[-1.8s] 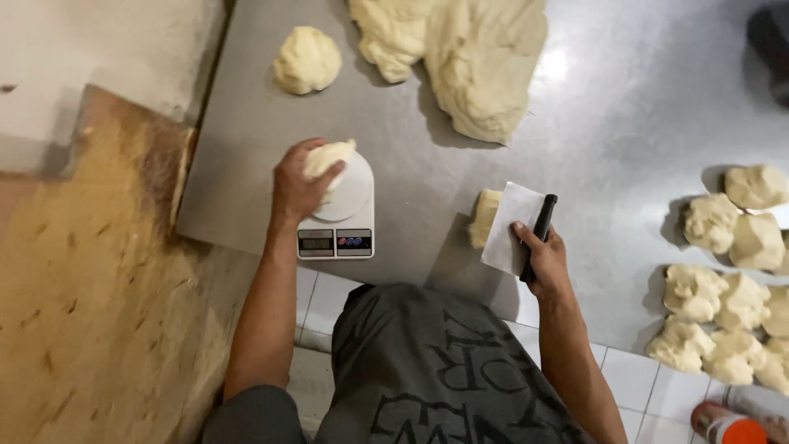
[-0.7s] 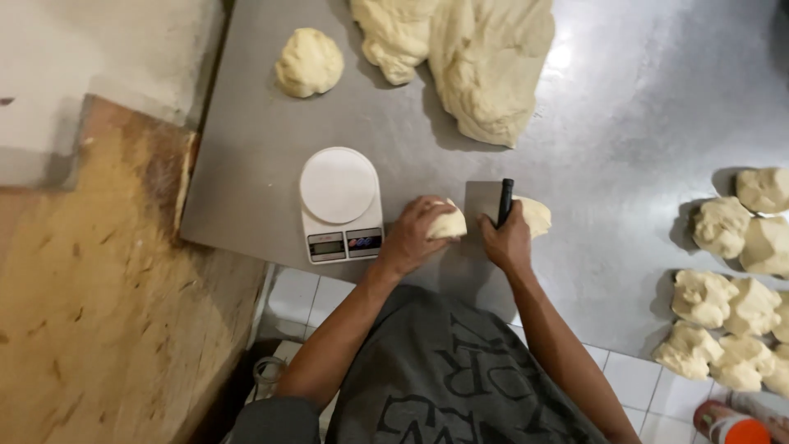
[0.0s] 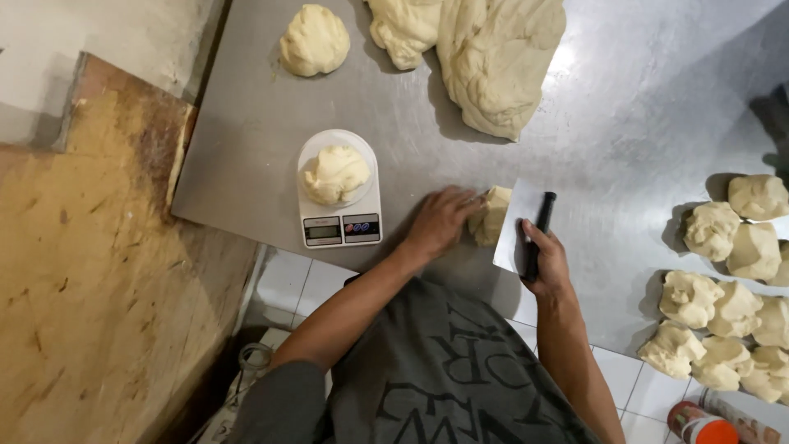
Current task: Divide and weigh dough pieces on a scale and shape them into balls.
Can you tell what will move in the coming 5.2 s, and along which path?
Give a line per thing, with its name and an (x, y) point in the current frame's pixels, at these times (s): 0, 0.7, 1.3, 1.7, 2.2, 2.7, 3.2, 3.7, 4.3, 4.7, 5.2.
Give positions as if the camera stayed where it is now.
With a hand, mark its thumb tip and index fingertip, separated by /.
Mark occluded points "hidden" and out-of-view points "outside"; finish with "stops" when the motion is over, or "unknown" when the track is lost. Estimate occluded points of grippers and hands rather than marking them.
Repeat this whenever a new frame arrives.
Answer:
dough scraper with black handle: (524, 231) (498, 240) (466, 223) (476, 246) (497, 241) (477, 244) (489, 246) (501, 250) (577, 305) (640, 360) (677, 370)
pale dough portion: (335, 174) (335, 174) (335, 174) (335, 174) (335, 174) (335, 174) (335, 174) (367, 161) (507, 216) (748, 346) outside
left hand: (460, 220)/(479, 196) (468, 232)/(467, 220) (447, 231)/(447, 224) (368, 189)/(361, 171) (447, 229)/(450, 216) (447, 230)/(442, 221) (410, 212)/(389, 174) (376, 159)/(347, 141) (498, 194)/(502, 183) (759, 339)/(753, 324) outside
right hand: (528, 222)/(519, 223) (487, 239)/(508, 238) (462, 238)/(482, 226) (467, 243)/(481, 241) (488, 239)/(502, 232) (467, 243)/(485, 241) (482, 245)/(498, 246) (495, 252)/(507, 253) (581, 310)/(585, 306) (630, 377)/(638, 368) (673, 392)/(690, 366)

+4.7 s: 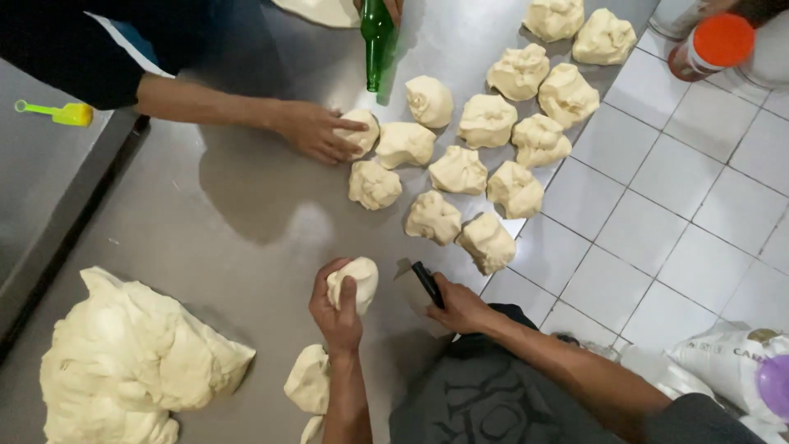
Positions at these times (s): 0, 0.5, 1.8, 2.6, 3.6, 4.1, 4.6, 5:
dough scraper with black handle: (420, 289) (437, 256) (300, 301) (317, 287) (269, 356) (247, 402) (249, 405) (265, 370)
pale dough portion: (354, 284) (394, 157) (281, 150) stops
pale dough portion: (309, 379) (309, 379) (293, 336) outside (272, 402) (288, 392) (275, 409) outside
left hand: (346, 276)/(344, 263) (400, 150)/(390, 135) (296, 365)/(259, 347) outside outside (268, 433)/(240, 428) outside outside
right hand: (427, 312)/(434, 285) (454, 268)/(442, 235) (303, 303)/(302, 280) (316, 288)/(323, 275) (263, 362)/(267, 340) (257, 405)/(246, 388) (257, 410)/(246, 389) (254, 379)/(260, 366)

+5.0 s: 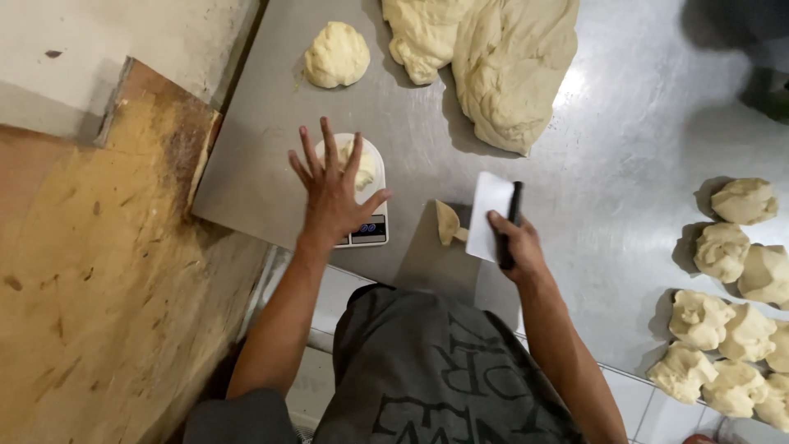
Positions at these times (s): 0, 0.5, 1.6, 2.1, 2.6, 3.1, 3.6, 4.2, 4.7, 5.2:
dough scraper with black handle: (494, 218) (487, 244) (365, 218) (357, 187) (353, 181) (410, 164) (470, 225) (372, 236) (318, 248) (324, 220)
left hand: (384, 200)/(362, 140) (447, 228)/(451, 212) (342, 213)/(336, 195) (334, 197)/(330, 182) (349, 218)/(347, 204) (384, 247)/(375, 216) (440, 252)/(441, 222) (342, 227)/(316, 226) (322, 227)/(317, 218) (373, 240)/(375, 233)
right hand: (489, 212)/(489, 208) (487, 239)/(499, 228) (383, 217)/(399, 193) (363, 202)/(384, 181) (358, 204)/(379, 183) (422, 160)/(433, 150) (487, 210)/(505, 201) (397, 220)/(417, 204) (357, 235)/(369, 208) (363, 232)/(373, 203)

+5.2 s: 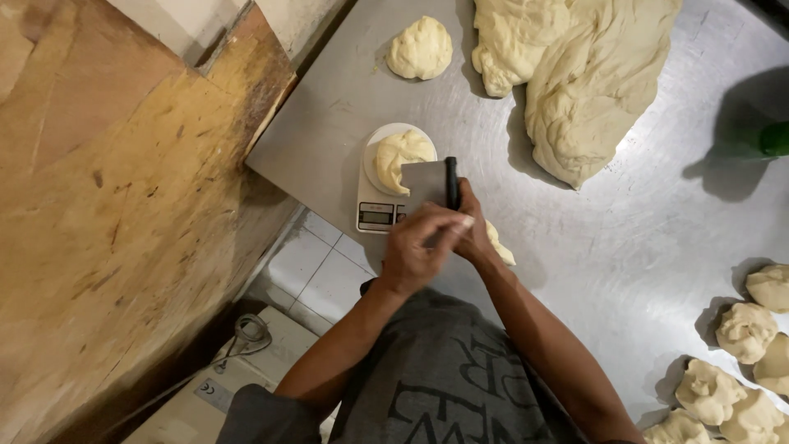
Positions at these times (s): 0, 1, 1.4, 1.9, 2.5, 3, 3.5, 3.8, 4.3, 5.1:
dough scraper with black handle: (430, 185) (570, 264) (622, 294) (676, 383) outside outside outside stops
pale dough portion: (401, 159) (401, 159) (413, 160) (401, 138) (647, 338) outside outside outside outside outside
left hand: (455, 221)/(458, 215) (466, 229)/(478, 209) (456, 183)/(455, 155) (443, 155)/(449, 121) (718, 370)/(733, 377) outside outside outside outside (649, 345)/(645, 323)
right hand: (427, 216)/(443, 192) (552, 264)/(565, 265) (549, 274)/(559, 278) (593, 334)/(597, 343) (603, 411)/(615, 408) (652, 429)/(658, 407) outside outside outside outside

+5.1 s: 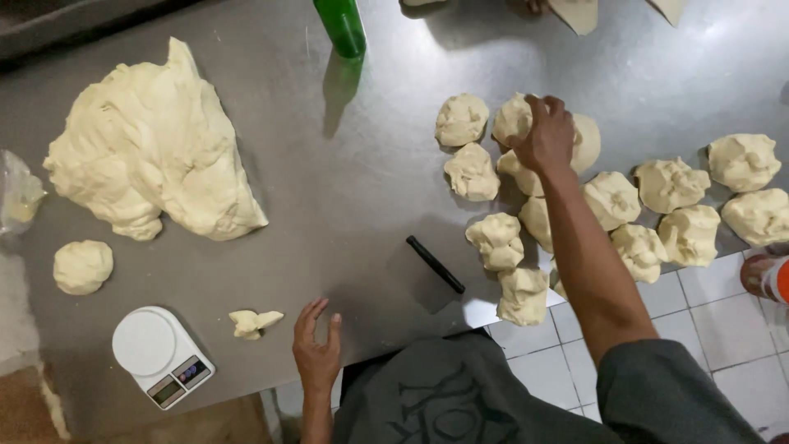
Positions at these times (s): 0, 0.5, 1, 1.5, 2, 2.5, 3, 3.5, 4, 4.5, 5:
dough scraper with black handle: (434, 266) (434, 266) (428, 283) (297, 221) (146, 199) (151, 208) (157, 192) (193, 194) (207, 187) (322, 219) (372, 317)
pale dough portion: (515, 120) (512, 104) (573, 101) stops
small dough scrap: (254, 322) (254, 322) (248, 322) (230, 307) (230, 307) (230, 307) (230, 307) (230, 307) (230, 307) (230, 307) (242, 317)
pale dough portion: hidden hidden hidden hidden hidden hidden (163, 222) (186, 226) (206, 248) (212, 269) (280, 338)
left hand: (338, 315)/(327, 301) (341, 319)/(329, 307) (250, 335)/(239, 323) (190, 285)/(171, 270) (155, 219)/(140, 220) (173, 224)/(170, 226) (179, 240)/(148, 231) (200, 246)/(175, 229) (216, 284)/(198, 265) (217, 293)/(199, 266) (247, 352)/(237, 324)
right hand: (516, 130)/(535, 93) (511, 93)/(524, 77) (413, 283)/(426, 255) (248, 232)/(275, 220) (123, 206)/(124, 191) (134, 218)/(131, 203) (129, 202)/(133, 188) (174, 207)/(181, 192) (188, 204)/(197, 186) (284, 219)/(299, 227) (345, 307)/(358, 317)

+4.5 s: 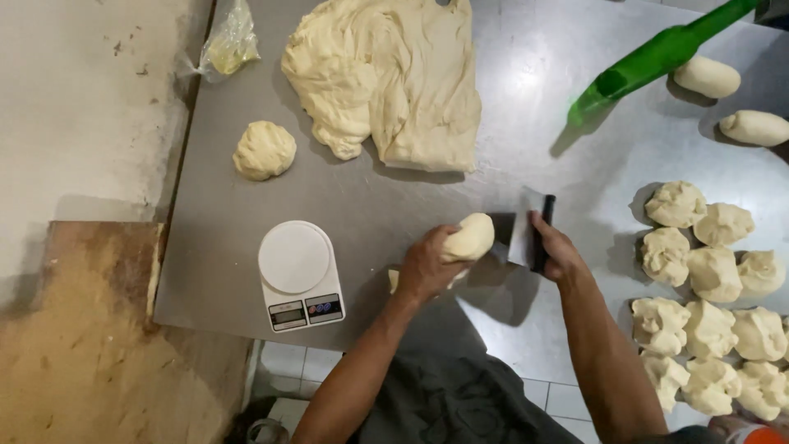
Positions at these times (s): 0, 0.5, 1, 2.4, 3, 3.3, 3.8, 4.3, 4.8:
dough scraper with black handle: (531, 231) (561, 350) (562, 348) (503, 325) (521, 336) (515, 342) (482, 318) (505, 326) (524, 339)
small dough scrap: (394, 280) (419, 289) (446, 316) hidden hidden hidden hidden hidden hidden
pale dough portion: (467, 238) (496, 335) (496, 335) (360, 283) (308, 264) stops
left hand: (475, 266)/(457, 229) (440, 331)/(456, 301) (433, 323)/(449, 313) (367, 307)/(361, 262) (481, 376)/(484, 335) (472, 350)/(473, 334) (457, 338)/(454, 330) (363, 291)/(353, 267) (488, 337)/(477, 324)
right hand: (523, 218)/(514, 229) (560, 329)/(567, 344) (574, 332)/(563, 335) (496, 328)/(519, 322) (519, 334)/(515, 327) (510, 347)/(523, 335) (476, 331)/(494, 325) (497, 326)/(500, 318) (522, 344)/(537, 332)

